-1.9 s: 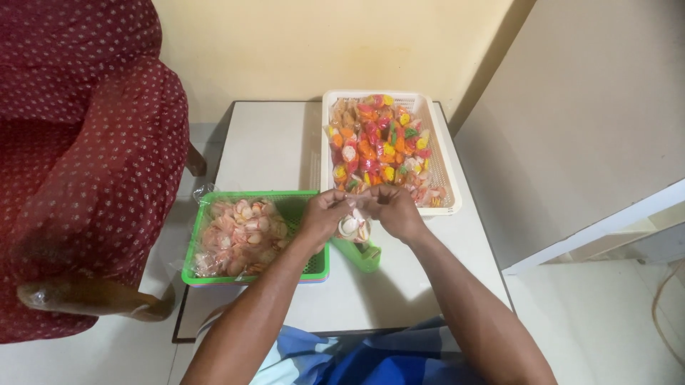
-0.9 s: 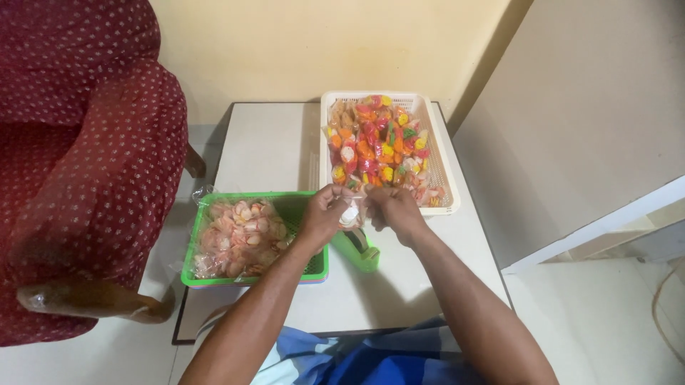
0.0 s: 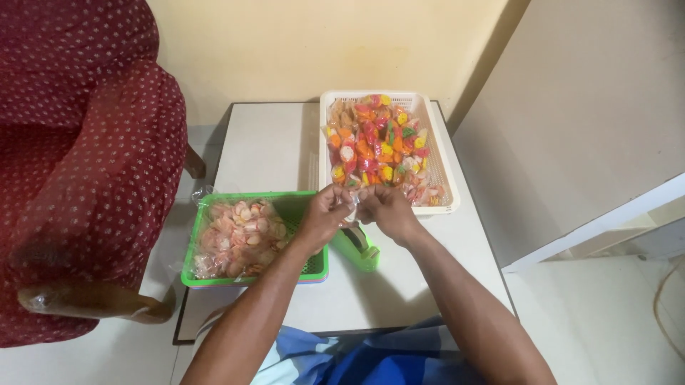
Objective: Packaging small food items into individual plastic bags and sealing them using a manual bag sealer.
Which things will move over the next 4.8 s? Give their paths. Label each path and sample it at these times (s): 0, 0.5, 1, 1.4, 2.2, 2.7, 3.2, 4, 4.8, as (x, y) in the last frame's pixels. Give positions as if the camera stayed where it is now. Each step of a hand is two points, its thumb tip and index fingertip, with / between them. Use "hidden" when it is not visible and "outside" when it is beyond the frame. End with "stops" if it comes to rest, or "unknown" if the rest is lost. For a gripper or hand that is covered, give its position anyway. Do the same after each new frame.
left hand: (352, 206)/(350, 200) (356, 199)/(342, 197) (351, 199)/(346, 179) (350, 191)/(345, 173) (350, 200)/(349, 190) (351, 207)/(351, 199) stops
right hand: (362, 193)/(358, 202) (358, 197)/(356, 205) (361, 196)/(364, 190) (361, 196)/(359, 192) (364, 199)/(363, 198) (373, 234)/(373, 238) (374, 241)/(371, 242) (378, 242)/(379, 246) (378, 244)/(380, 253)

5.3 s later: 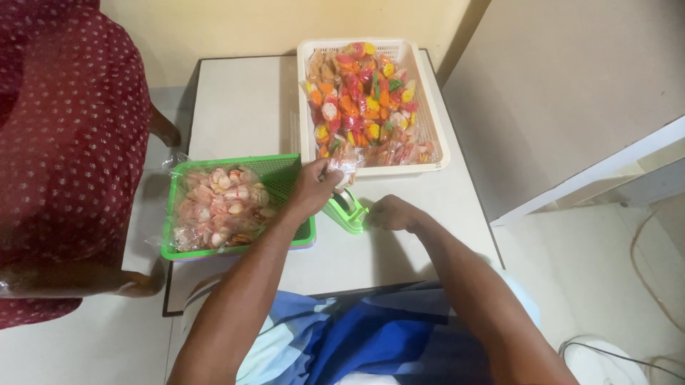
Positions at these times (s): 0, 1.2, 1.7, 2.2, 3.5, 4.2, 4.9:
small clear bag of pink-edged white chips: (344, 167) (348, 162) (350, 164) (350, 165) (345, 165) (371, 138) (372, 132)
left hand: (338, 174)/(338, 168) (340, 174)/(336, 156) (345, 177)/(342, 158) (350, 181)/(346, 160) (340, 173)/(344, 162) (366, 149)/(363, 128) (360, 146)/(360, 135)
right hand: (373, 219)/(370, 223) (354, 174)/(353, 177) (353, 173)/(352, 176) (359, 175)/(360, 184) (347, 175)/(348, 166) (378, 143)/(376, 126) (383, 123)/(381, 125)

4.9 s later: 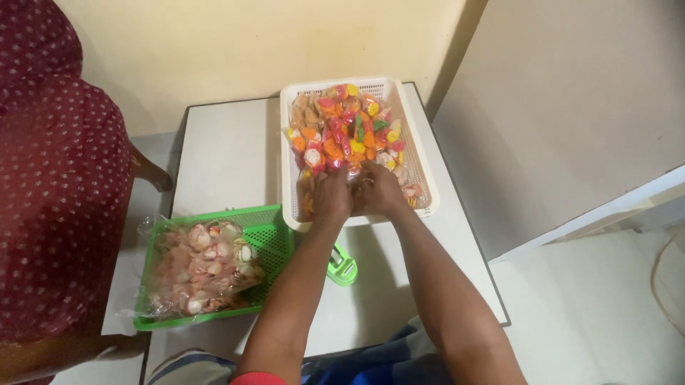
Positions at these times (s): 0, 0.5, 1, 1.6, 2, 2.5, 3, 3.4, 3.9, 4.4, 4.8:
small clear bag of pink-edged white chips: (354, 175) (358, 182) (348, 193) stops
small clear bag of pink-edged white chips: hidden hidden hidden hidden (239, 285) (246, 280) (259, 279) (289, 257) (306, 249) (306, 231) (303, 236)
left hand: (344, 189)/(344, 177) (351, 200)/(356, 176) (336, 215)/(339, 217) (235, 251)/(248, 232) (224, 266)/(241, 256) (248, 255)/(250, 240) (238, 236)/(248, 235) (291, 256)/(292, 223) (296, 225)/(298, 227) (284, 207)/(292, 206) (282, 208)/(290, 207)
right hand: (366, 166)/(366, 165) (366, 166)/(370, 169) (350, 192)/(345, 182) (277, 251)/(272, 240) (246, 308)/(247, 286) (254, 295)/(257, 289) (272, 275)/(277, 270) (286, 255)/(290, 246) (319, 238)/(318, 233) (311, 244)/(324, 204) (310, 218)/(310, 223)

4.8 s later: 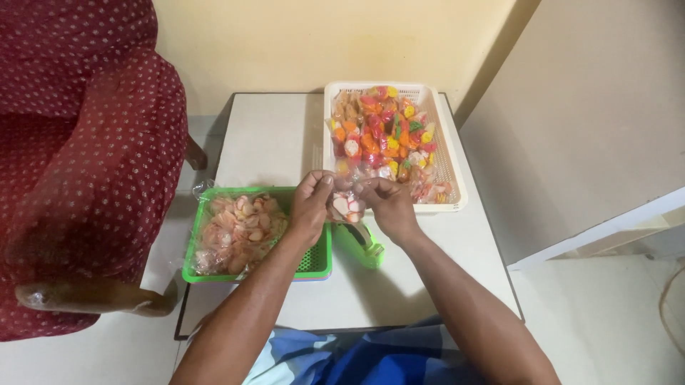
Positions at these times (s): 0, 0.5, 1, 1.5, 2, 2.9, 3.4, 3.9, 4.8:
small clear bag of pink-edged white chips: (346, 203) (347, 207) (340, 209) (333, 207) (333, 210) (340, 214) (343, 217) (352, 213) (354, 213)
left hand: (329, 178)/(336, 177) (345, 183)/(344, 179) (337, 179)/(333, 178) (329, 173)/(326, 173) (333, 175)/(332, 175) (346, 181)/(343, 177) (348, 193)/(345, 188) (349, 195)/(344, 191) (353, 203)/(352, 197)
right hand: (355, 186)/(354, 191) (357, 185)/(352, 195) (348, 201)/(346, 197) (343, 203)/(343, 194) (348, 197)/(343, 186) (346, 196)/(346, 194) (349, 201)/(349, 193) (365, 185)/(361, 183) (364, 183)/(362, 181)

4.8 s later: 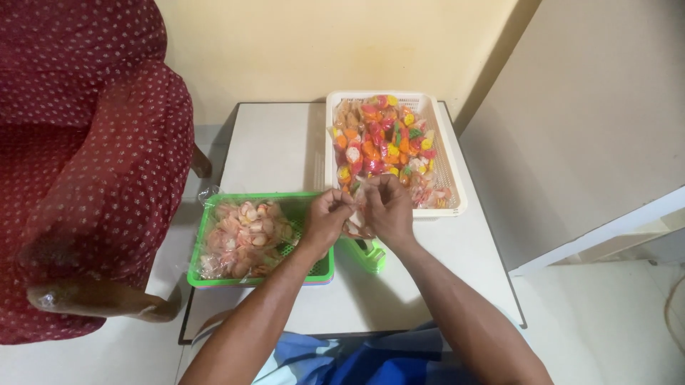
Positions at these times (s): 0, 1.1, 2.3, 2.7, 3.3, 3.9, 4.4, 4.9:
right hand: (367, 187)/(366, 186) (371, 180)/(359, 193) (366, 199)/(358, 198) (364, 202)/(356, 204) (369, 212)/(362, 202) stops

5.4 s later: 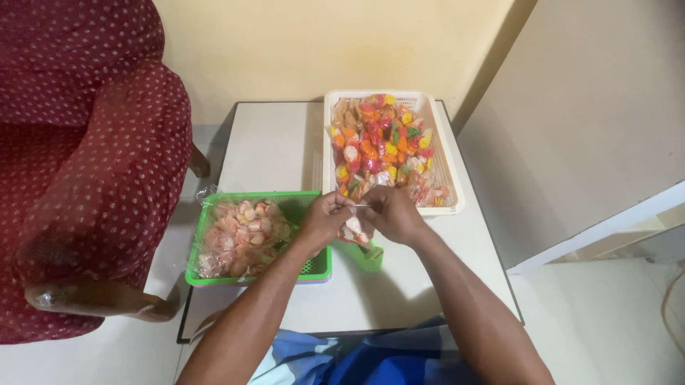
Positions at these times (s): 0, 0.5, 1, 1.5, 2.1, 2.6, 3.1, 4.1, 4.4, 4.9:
small clear bag of pink-edged white chips: (355, 225) (349, 218) (352, 210) (353, 205) (351, 198) (351, 197) (356, 198) (361, 215) stops
left hand: (353, 211)/(353, 206) (349, 206)/(353, 193) (345, 199)/(348, 195) (350, 203)/(344, 202) (357, 200)/(350, 186) (351, 196)/(353, 180) (353, 198)/(351, 177) (359, 217)/(359, 206) stops
right hand: (363, 215)/(360, 209) (362, 211)/(362, 209) (374, 185)/(371, 191) (365, 197)/(363, 206) (358, 198)/(357, 208) (361, 193)/(366, 196) (364, 197)/(362, 196) (377, 239)/(376, 240) (372, 245)/(372, 245) (384, 245)/(381, 244)

